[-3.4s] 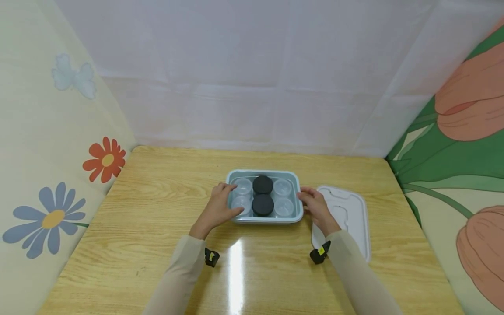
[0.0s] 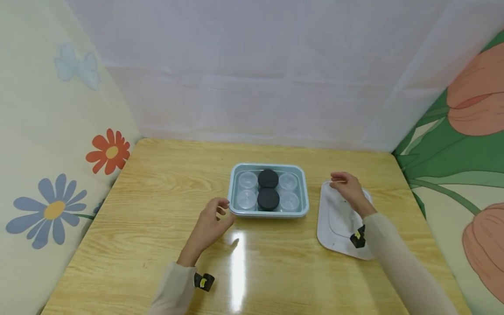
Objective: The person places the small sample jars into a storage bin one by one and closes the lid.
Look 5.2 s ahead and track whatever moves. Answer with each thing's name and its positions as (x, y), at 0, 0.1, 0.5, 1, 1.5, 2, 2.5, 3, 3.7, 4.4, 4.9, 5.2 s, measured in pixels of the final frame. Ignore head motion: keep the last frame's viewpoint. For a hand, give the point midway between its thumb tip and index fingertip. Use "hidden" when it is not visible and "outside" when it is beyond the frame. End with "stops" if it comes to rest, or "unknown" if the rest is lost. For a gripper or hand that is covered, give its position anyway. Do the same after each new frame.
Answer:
white plastic bin lid: (346, 219) (346, 219) (346, 219) (346, 219) (346, 219) (347, 220) (345, 221) (341, 226) (341, 230) (344, 228) (349, 225) (348, 221)
left hand: (224, 210) (225, 215) (240, 229) (265, 241) (287, 244) (295, 239) (300, 239) (302, 248) (303, 250) (304, 243) (306, 239) (302, 234)
right hand: (323, 179) (325, 180) (334, 182) (339, 184) (346, 185) (351, 190) (351, 192) (349, 196) (350, 200) (356, 198) (363, 192) (365, 189)

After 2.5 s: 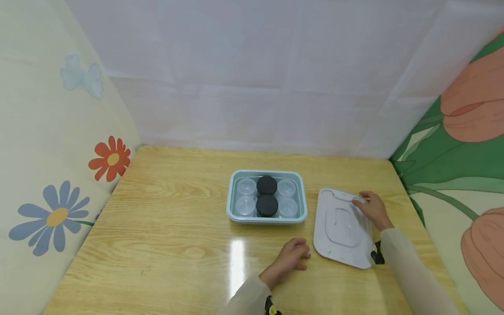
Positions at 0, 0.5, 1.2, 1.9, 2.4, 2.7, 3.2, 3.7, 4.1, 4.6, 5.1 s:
white plastic bin lid: (343, 227) (340, 231) (340, 235) (342, 233) (347, 230) (346, 226) (335, 218) (319, 214) (306, 212) (293, 211) (288, 205)
left hand: (299, 245) (301, 253) (302, 256) (303, 248) (304, 244) (300, 239) (287, 226) (268, 213) (253, 208) (237, 205) (230, 199)
right hand: (349, 197) (347, 201) (348, 205) (354, 203) (361, 197) (363, 194) (358, 189) (346, 190) (338, 193) (330, 195) (327, 193)

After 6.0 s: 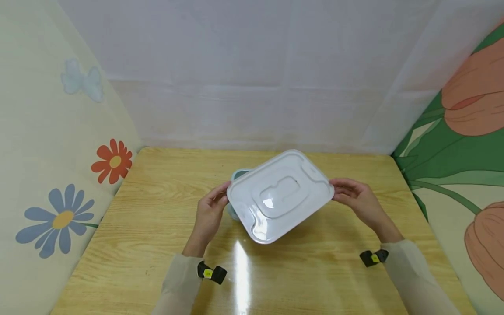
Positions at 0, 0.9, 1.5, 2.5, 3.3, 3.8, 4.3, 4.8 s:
white plastic bin lid: (280, 195) (277, 188) (275, 183) (272, 181) (271, 188) stops
left hand: (221, 190) (217, 186) (215, 182) (215, 189) (223, 209) (224, 213) stops
right hand: (322, 190) (323, 184) (323, 181) (312, 172) (301, 168) stops

